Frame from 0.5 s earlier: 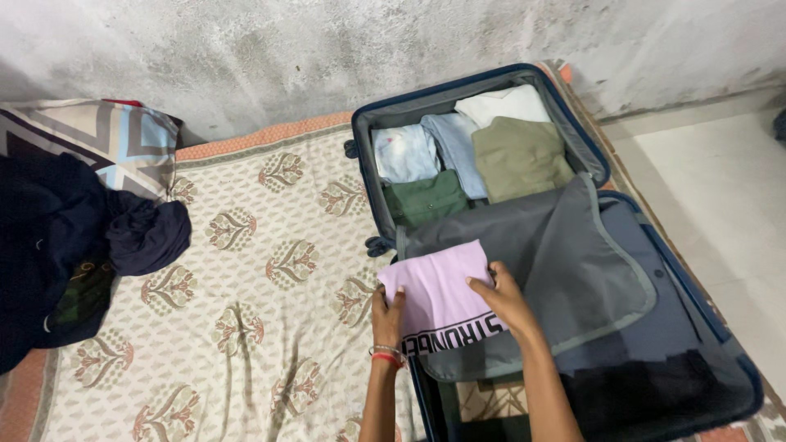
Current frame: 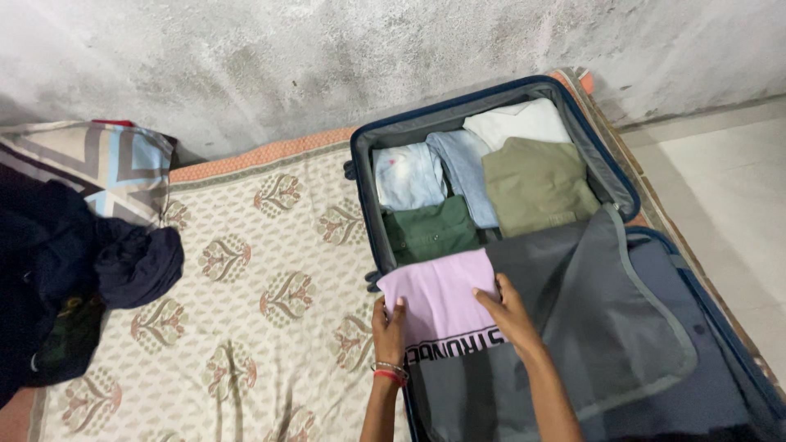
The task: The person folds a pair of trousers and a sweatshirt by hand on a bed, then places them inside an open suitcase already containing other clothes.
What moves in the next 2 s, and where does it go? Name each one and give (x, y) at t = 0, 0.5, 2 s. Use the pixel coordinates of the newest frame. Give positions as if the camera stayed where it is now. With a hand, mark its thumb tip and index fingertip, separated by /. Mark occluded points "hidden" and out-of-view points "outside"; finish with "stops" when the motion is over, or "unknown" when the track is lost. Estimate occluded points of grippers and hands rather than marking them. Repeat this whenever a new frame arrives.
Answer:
folded lilac sweatshirt with black lettering: (443, 304) (440, 208) (440, 212)
left hand: (399, 300)/(393, 294) (407, 210)/(395, 206) (431, 252)/(416, 225)
right hand: (475, 291)/(481, 280) (472, 199)/(483, 190) (456, 238)/(466, 213)

